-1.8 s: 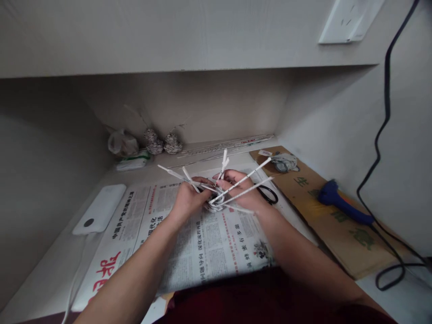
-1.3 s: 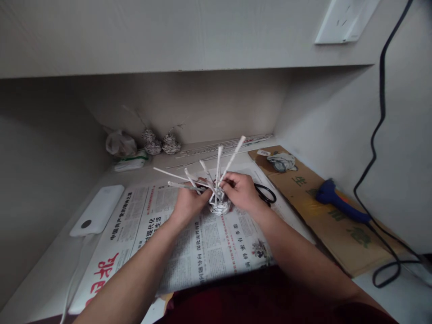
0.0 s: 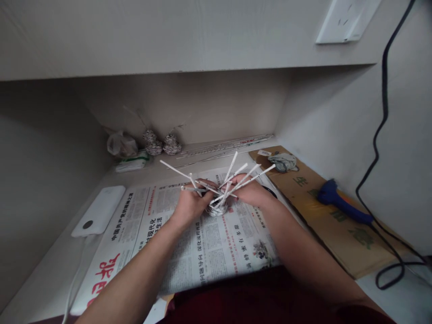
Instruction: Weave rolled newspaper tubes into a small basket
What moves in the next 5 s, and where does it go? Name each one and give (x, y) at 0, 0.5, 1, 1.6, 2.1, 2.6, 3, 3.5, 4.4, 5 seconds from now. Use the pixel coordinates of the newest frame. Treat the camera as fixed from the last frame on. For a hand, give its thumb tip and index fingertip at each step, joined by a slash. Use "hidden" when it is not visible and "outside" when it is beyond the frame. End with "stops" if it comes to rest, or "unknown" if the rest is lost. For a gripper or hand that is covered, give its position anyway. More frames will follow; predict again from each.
woven newspaper basket with spokes: (217, 203) (218, 206) (215, 207) (217, 206) (217, 208) (216, 208) (216, 208) (215, 210) (214, 214) (213, 217)
left hand: (215, 191)/(217, 188) (217, 197)/(223, 195) (216, 197)/(219, 203) (215, 197)/(217, 191) (216, 196)/(221, 195) (213, 197)/(220, 203) (213, 197)/(221, 199) unknown
right hand: (222, 189)/(222, 192) (220, 189)/(225, 189) (219, 194)/(219, 191) (230, 199)/(218, 187) (230, 198)/(217, 187) (225, 198)/(219, 190) (225, 198)/(223, 199) (228, 203)/(226, 205) (219, 204)/(222, 210) (214, 198)/(215, 199)

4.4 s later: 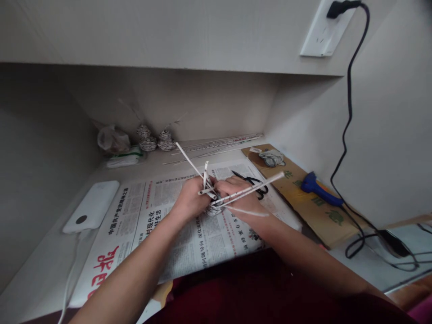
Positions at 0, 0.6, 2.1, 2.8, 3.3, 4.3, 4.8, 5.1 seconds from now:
woven newspaper basket with spokes: (213, 202) (213, 205) (217, 201) (220, 201) (220, 200) (219, 212) (218, 214) (212, 199)
left hand: (210, 192)/(219, 187) (213, 191)/(217, 191) (214, 187)/(216, 188) (215, 190)/(219, 191) (217, 188)/(218, 188) (221, 196)/(214, 193) (220, 197)/(214, 196) (209, 185)/(205, 183)
right hand: (218, 193)/(221, 198) (214, 187)/(215, 189) (226, 191)/(226, 193) (227, 191)/(224, 194) (230, 188)/(226, 188) (227, 198)/(219, 196) (224, 205)/(219, 202) (236, 204)/(229, 201)

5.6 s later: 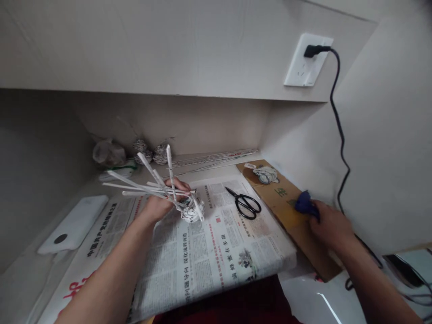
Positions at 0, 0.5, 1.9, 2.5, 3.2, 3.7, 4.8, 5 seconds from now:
woven newspaper basket with spokes: (191, 208) (188, 212) (191, 217) (191, 218) (191, 217) (190, 218) (192, 214) (187, 209)
blue hot glue gun: (310, 208) (302, 202) hidden (227, 215) (227, 215) (251, 222) (292, 205) (298, 205)
left hand: (190, 194)/(185, 193) (190, 197)/(184, 195) (196, 203)/(191, 200) (196, 205)/(191, 201) (197, 205)/(191, 202) (196, 204)/(191, 201) (193, 200)/(189, 198) (187, 196)/(183, 194)
right hand: (312, 213)/(310, 200) (301, 206)/(300, 190) unknown

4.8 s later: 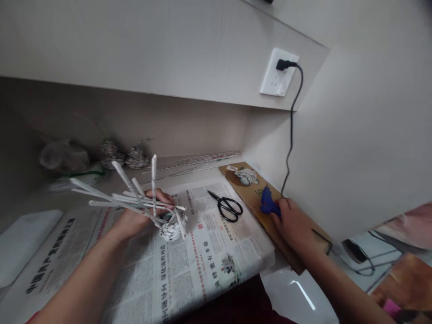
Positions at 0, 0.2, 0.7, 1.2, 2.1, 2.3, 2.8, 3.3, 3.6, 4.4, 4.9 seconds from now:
woven newspaper basket with spokes: (171, 223) (165, 218) (137, 208) (126, 205) (119, 194) (119, 191) (119, 191) (120, 192) (123, 193) (128, 192) (132, 192)
blue hot glue gun: (271, 204) (277, 204) (283, 207) stops
long rolled newspaper tube: hidden hidden hidden (193, 164) (198, 147) (203, 145) (207, 148) (211, 154) (214, 160) (216, 163) (217, 166)
left hand: (173, 207)/(168, 205) (165, 203)/(160, 202) (139, 194)/(134, 193) (126, 192)/(121, 191) (108, 182)/(98, 183) (106, 181)/(97, 182) (108, 181)/(100, 182) (113, 183)/(107, 182) (121, 182)/(115, 184) (128, 183)/(124, 185) (128, 183)/(128, 185)
right hand: (274, 210)/(277, 205) (277, 208)/(281, 203) (235, 197)/(234, 194) (148, 179)/(149, 178) (141, 164)/(133, 168) (138, 165)/(135, 170) (138, 169)/(137, 175) (153, 174)/(149, 183) (161, 178)/(147, 178) (143, 178)/(145, 183) (143, 177)/(147, 183)

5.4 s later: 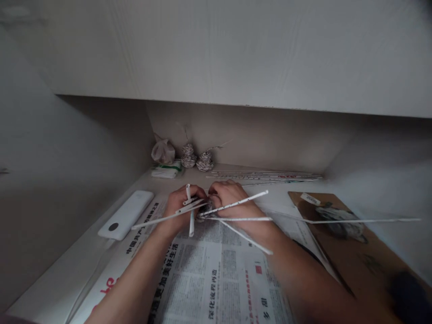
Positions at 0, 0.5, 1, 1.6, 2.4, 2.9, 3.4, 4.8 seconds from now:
woven newspaper basket with spokes: (205, 210) (202, 214) (202, 215) (207, 222) (229, 241) (232, 243) (231, 243) (237, 254)
long rolled newspaper tube: (312, 221) (314, 222) (313, 219) (323, 234) (351, 250) stops
left hand: (204, 202)/(205, 202) (203, 201)/(204, 202) (205, 201)/(202, 200) (209, 204)/(208, 204) (234, 225)/(228, 223) (230, 222)/(227, 223) (229, 223)/(228, 225) (234, 234)/(237, 225)
right hand: (213, 197)/(211, 197) (210, 199)/(213, 202) (212, 198)/(216, 204) (219, 205)/(217, 206) (241, 228)/(237, 222) (242, 231)/(239, 220) (239, 237)/(234, 222) (246, 230)/(244, 228)

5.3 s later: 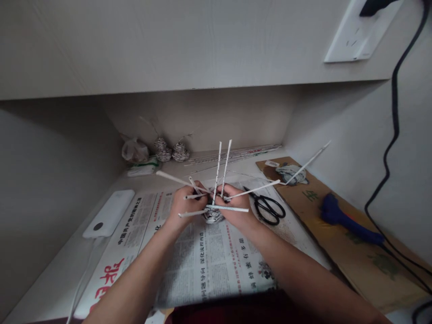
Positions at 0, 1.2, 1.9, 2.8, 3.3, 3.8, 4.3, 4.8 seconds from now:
woven newspaper basket with spokes: (213, 211) (214, 211) (214, 214) (193, 226) (193, 226) (194, 225) (198, 229) (193, 235)
long rolled newspaper tube: (286, 184) (286, 184) (287, 183) (212, 168) (215, 184) (228, 179) (210, 172) (225, 148)
left hand: (205, 196)/(206, 197) (208, 196)/(210, 196) (215, 196)/(211, 188) (189, 208)/(192, 203) (189, 208)/(192, 205) (192, 205)/(193, 202) (193, 206)/(197, 205) (186, 212)/(187, 212)
right hand: (216, 196)/(213, 195) (222, 196)/(218, 198) (221, 190)/(220, 185) (200, 194)/(198, 190) (196, 201)/(195, 192) (199, 204)/(192, 193) (201, 207)/(196, 201) (204, 197)/(212, 193)

